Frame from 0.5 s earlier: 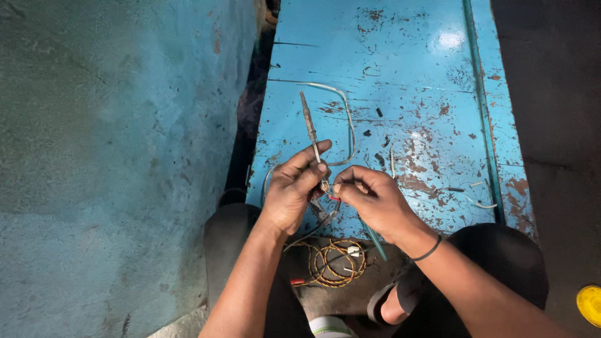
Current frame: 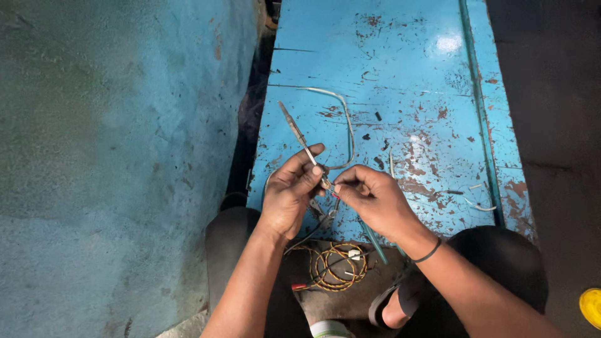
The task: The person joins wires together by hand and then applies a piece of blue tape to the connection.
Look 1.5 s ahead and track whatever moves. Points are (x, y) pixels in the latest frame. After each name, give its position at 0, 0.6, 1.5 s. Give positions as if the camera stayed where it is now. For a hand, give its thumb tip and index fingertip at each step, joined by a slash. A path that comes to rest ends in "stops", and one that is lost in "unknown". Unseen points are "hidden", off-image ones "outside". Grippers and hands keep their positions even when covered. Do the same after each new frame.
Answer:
metal soldering iron element: (302, 142) (321, 142) (316, 145)
left hand: (320, 170)/(323, 150) (334, 177)/(335, 154) (331, 176)/(333, 154)

